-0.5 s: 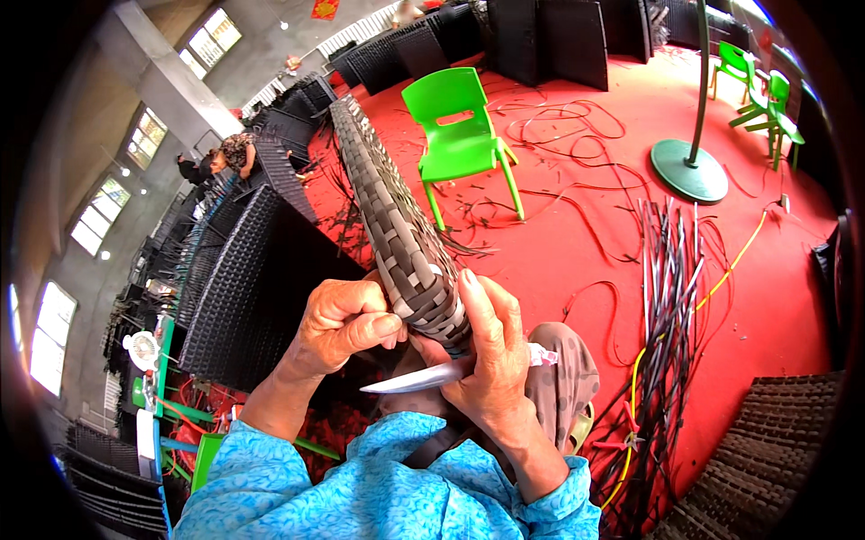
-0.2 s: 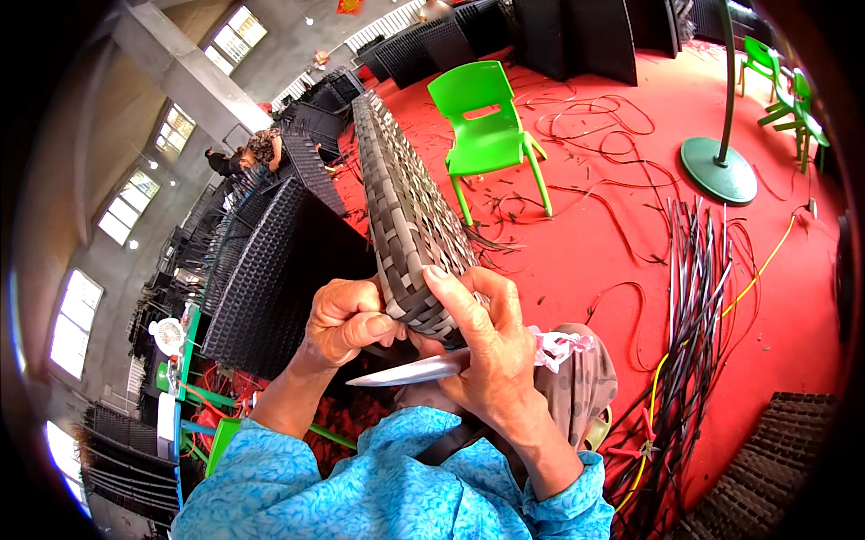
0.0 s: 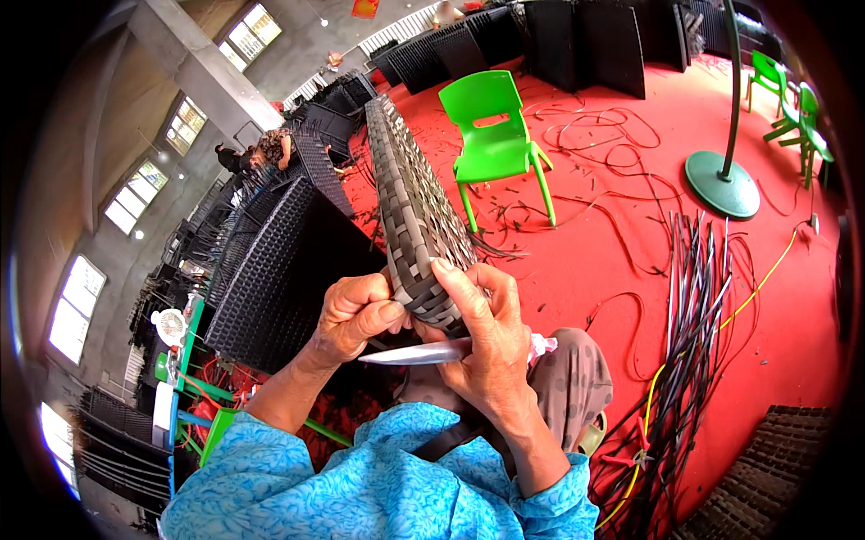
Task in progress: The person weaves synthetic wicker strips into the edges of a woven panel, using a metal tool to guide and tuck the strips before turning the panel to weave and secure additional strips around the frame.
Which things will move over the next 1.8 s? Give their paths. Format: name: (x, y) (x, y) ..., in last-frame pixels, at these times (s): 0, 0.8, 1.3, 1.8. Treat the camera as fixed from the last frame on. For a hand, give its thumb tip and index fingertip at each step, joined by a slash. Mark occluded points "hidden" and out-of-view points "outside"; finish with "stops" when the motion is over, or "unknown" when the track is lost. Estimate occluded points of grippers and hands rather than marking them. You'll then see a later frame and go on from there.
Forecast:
metal weaving tool: (432, 352) (523, 351) (542, 343) (544, 342)
left hand: (392, 303)/(385, 322) (457, 334)/(441, 310) (502, 392)/(477, 379) (443, 356)/(430, 335)
right hand: (430, 324)/(436, 260) (488, 327)/(539, 256) (485, 324)/(546, 249) (490, 326)/(558, 247)

